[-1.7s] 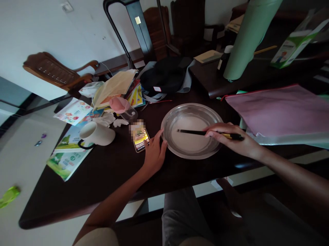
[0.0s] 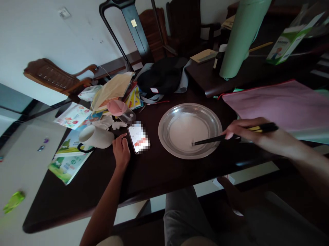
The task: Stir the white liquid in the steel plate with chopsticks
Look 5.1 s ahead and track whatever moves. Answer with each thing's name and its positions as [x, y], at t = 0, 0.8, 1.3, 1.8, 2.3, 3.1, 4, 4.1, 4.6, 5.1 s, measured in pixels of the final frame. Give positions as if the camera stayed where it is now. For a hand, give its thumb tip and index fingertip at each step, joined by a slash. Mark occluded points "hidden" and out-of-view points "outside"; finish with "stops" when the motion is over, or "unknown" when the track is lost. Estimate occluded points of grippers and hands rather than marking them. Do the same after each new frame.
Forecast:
pair of black and gold chopsticks: [234, 135] [211, 136] [229, 133] [236, 123] [212, 125] [232, 125] [213, 135] [210, 131] [211, 138] [240, 135]
left hand: [124, 139]/[126, 135] [138, 143]/[127, 132] [142, 149]/[128, 132] [142, 149]/[130, 132] [129, 139]/[122, 132] [129, 140]/[130, 135] [143, 133]/[149, 129] [151, 130]/[157, 127] [160, 131]/[166, 131] [160, 133]/[166, 129]
right hand: [224, 127]/[225, 138] [207, 131]/[207, 139] [222, 123]/[223, 136] [225, 114]/[225, 126] [208, 124]/[207, 131] [224, 118]/[224, 129] [211, 133]/[208, 138] [208, 132]/[206, 135] [211, 136]/[208, 143] [231, 125]/[232, 140]

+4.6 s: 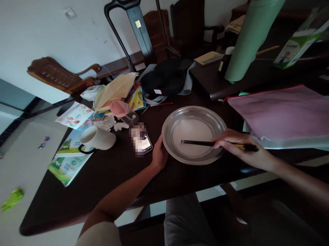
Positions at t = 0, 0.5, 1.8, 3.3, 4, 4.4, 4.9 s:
pair of black and gold chopsticks: [219, 144] [253, 143] [249, 132] [259, 132] [245, 130] [222, 145] [258, 139]
right hand: [219, 142]/[216, 148] [243, 132]/[243, 148] [239, 124]/[236, 133] [243, 123]/[242, 134] [234, 124]/[233, 132] [216, 143]/[214, 149] [249, 129]/[245, 143]

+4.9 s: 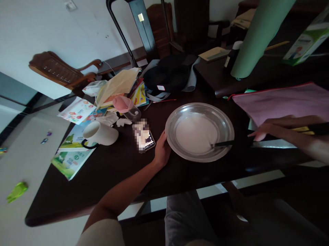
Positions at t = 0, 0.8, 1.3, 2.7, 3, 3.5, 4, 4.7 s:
pair of black and gold chopsticks: [267, 137] [255, 141] [246, 128] [234, 127] [263, 139] [236, 128] [224, 143] [228, 143]
right hand: [259, 126]/[253, 141] [246, 133]/[243, 147] [237, 124]/[235, 132] [227, 126]/[222, 131] [251, 133]/[245, 142] [227, 127]/[223, 133] [220, 140]/[215, 145] [224, 140]/[219, 148]

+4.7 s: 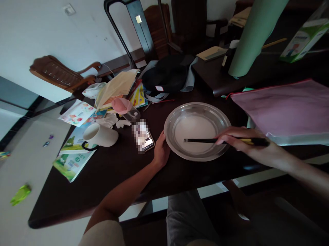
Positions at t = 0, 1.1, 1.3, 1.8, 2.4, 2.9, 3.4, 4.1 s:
pair of black and gold chopsticks: [226, 141] [233, 127] [259, 134] [227, 127] [222, 142] [261, 134] [221, 131] [220, 139]
right hand: [221, 139]/[217, 146] [225, 126]/[221, 131] [245, 129]/[240, 136] [220, 127]/[216, 133] [217, 139]/[213, 144] [250, 129]/[243, 137] [217, 132]/[213, 134] [216, 137]/[211, 142]

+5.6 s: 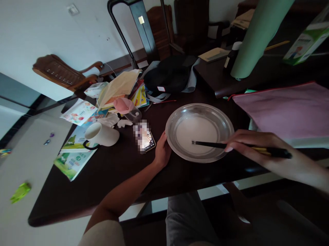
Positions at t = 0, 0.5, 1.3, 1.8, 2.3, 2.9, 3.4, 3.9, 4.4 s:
pair of black and gold chopsticks: [240, 148] [245, 134] [247, 130] [222, 140] [260, 142] [244, 129] [227, 140] [264, 138] [232, 133]
right hand: [230, 143]/[226, 151] [238, 131]/[233, 137] [238, 128]/[233, 132] [218, 139]/[214, 144] [250, 135]/[246, 140] [236, 127]/[232, 131] [222, 138]/[218, 143] [251, 133]/[247, 140] [226, 130]/[223, 137]

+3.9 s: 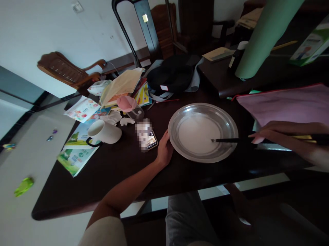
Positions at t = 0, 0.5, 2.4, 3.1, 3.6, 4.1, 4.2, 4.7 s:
pair of black and gold chopsticks: [270, 139] [236, 133] [272, 141] [271, 137] [229, 142] [271, 139] [266, 144] [256, 131]
right hand: [257, 134]/[251, 141] [231, 130]/[227, 137] [258, 136]/[253, 145] [255, 133]/[249, 137] [224, 141]/[219, 146] [258, 134]/[252, 138] [251, 137]/[244, 143] [246, 126]/[241, 130]

